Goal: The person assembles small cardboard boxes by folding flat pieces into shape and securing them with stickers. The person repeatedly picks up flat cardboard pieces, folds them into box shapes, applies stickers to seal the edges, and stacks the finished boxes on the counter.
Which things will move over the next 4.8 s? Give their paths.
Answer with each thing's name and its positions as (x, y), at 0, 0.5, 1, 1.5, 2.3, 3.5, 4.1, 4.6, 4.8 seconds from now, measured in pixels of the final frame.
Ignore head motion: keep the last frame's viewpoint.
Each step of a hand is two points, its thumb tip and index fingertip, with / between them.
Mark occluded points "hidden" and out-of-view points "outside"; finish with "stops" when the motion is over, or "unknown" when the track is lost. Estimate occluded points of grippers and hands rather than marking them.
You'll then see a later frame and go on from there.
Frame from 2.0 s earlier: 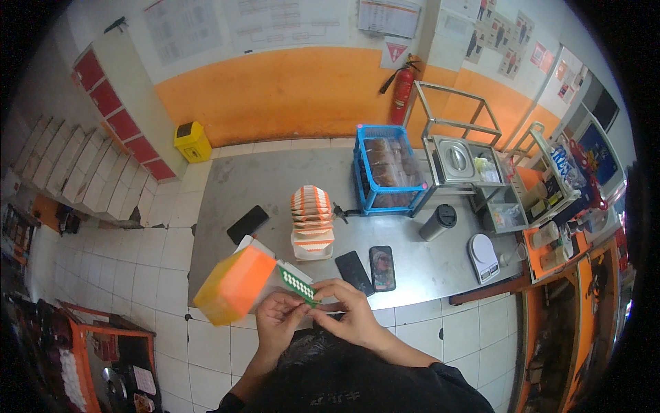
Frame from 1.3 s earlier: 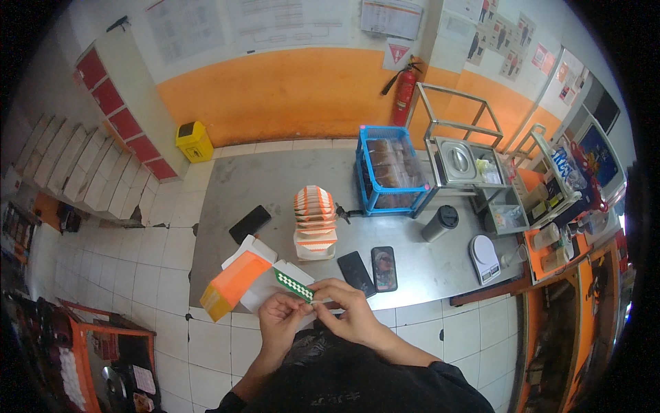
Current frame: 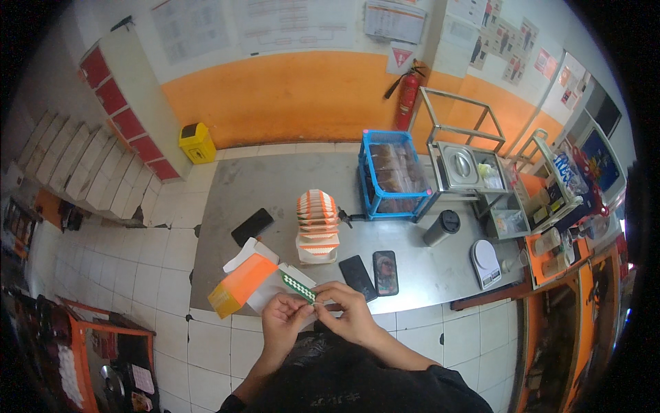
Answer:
printed cardboard burger box: (263, 287) (267, 280) (276, 275) (281, 270) (286, 299) (315, 320) (323, 309) (330, 282) (326, 264)
left hand: (309, 307)/(297, 307) (308, 303)/(299, 304) (314, 304)/(304, 292) (312, 308)/(308, 296) (301, 297)/(296, 292) (302, 298)/(298, 292) (306, 295)/(305, 297) (294, 255)/(286, 244) (302, 251)/(298, 241)
right hand: (318, 308)/(318, 302) (321, 310)/(318, 303) (323, 298)/(321, 290) (316, 304)/(318, 269) (316, 301)/(310, 291) (333, 297)/(327, 289) (340, 292)/(336, 292) (346, 276)/(348, 277) (336, 258)/(340, 254)

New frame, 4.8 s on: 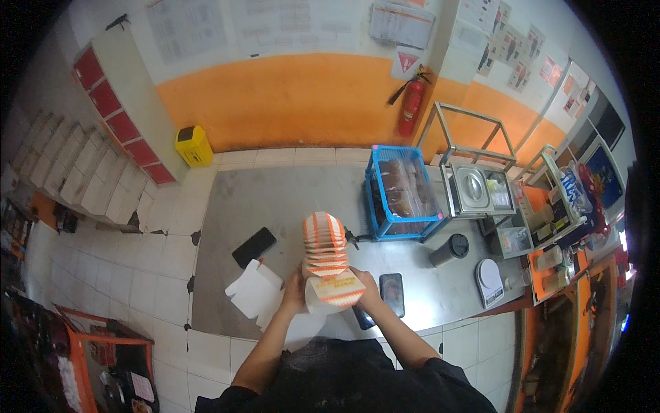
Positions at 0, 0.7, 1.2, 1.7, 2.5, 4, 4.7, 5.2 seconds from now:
printed cardboard burger box: (334, 292) (329, 278) stops
printed cardboard burger box: (268, 301) (268, 301) (268, 301) (273, 300) (283, 306) (294, 356) (314, 364) (297, 351)
black smartphone: (364, 316) (364, 316) (364, 316) (361, 302) (371, 311) stops
left hand: (306, 273)/(301, 260) (303, 278)/(299, 263) (324, 266)/(308, 249) (318, 326)/(299, 296) (312, 332)/(309, 321) (322, 336)/(316, 322) (333, 347)/(328, 330) (323, 326)/(322, 314)
right hand: (342, 281)/(345, 275) (335, 265)/(343, 246) (331, 270)/(343, 251) (355, 300)/(362, 280) (317, 322)/(319, 301) (337, 336)/(334, 331) (333, 336)/(330, 315) (342, 321)/(339, 311)

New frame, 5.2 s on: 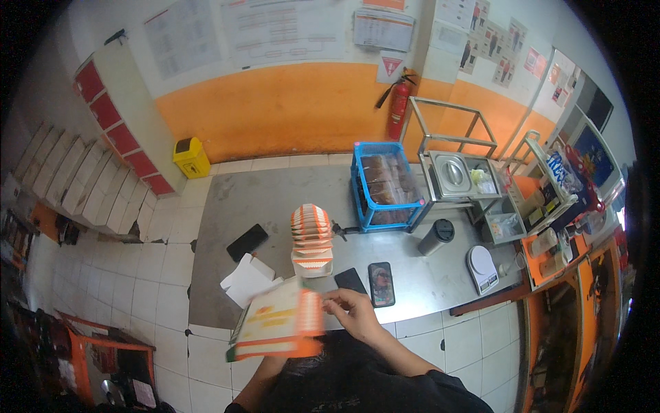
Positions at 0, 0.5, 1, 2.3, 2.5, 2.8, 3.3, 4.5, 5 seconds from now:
printed cardboard burger box: (278, 322) (272, 315) (270, 331) (287, 309) (288, 306) (288, 309) (288, 311) (294, 313) (295, 316)
left hand: (311, 310)/(310, 299) (316, 314)/(314, 306) (309, 315)/(305, 300) (306, 310)/(294, 295) (303, 300)/(292, 289) (302, 302)/(292, 289) (303, 307)/(297, 300) (317, 318)/(308, 301) (330, 328)/(318, 301)
right hand: (329, 304)/(325, 295) (321, 309)/(316, 309) (316, 318)/(313, 314) (324, 331)/(327, 301) (313, 340)/(316, 293) (314, 327)/(311, 293) (323, 313)/(320, 302) (325, 326)/(322, 314) (332, 310)/(326, 294)

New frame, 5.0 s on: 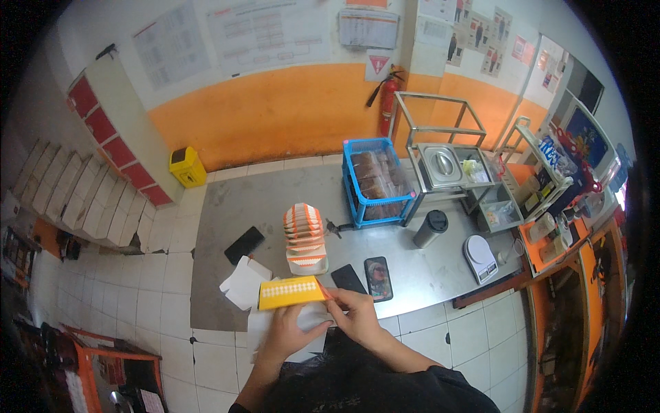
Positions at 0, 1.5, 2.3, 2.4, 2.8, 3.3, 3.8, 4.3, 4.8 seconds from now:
printed cardboard burger box: (290, 312) (308, 309) (278, 298) (268, 302) (260, 297) (261, 313) (257, 297) (257, 299) (256, 294)
left hand: (326, 323)/(313, 296) (324, 328)/(320, 316) (279, 295)/(285, 291) (281, 297)/(284, 291) (303, 311)/(293, 296) (308, 314)/(295, 301) (305, 314)/(294, 306) (307, 315)/(296, 311) (303, 314)/(292, 313)
right hand: (327, 305)/(320, 289) (333, 305)/(345, 298) (313, 329)/(303, 317) (315, 321)/(307, 310) (316, 313)/(313, 301) (318, 305)/(316, 304) (315, 313)/(313, 310) stops

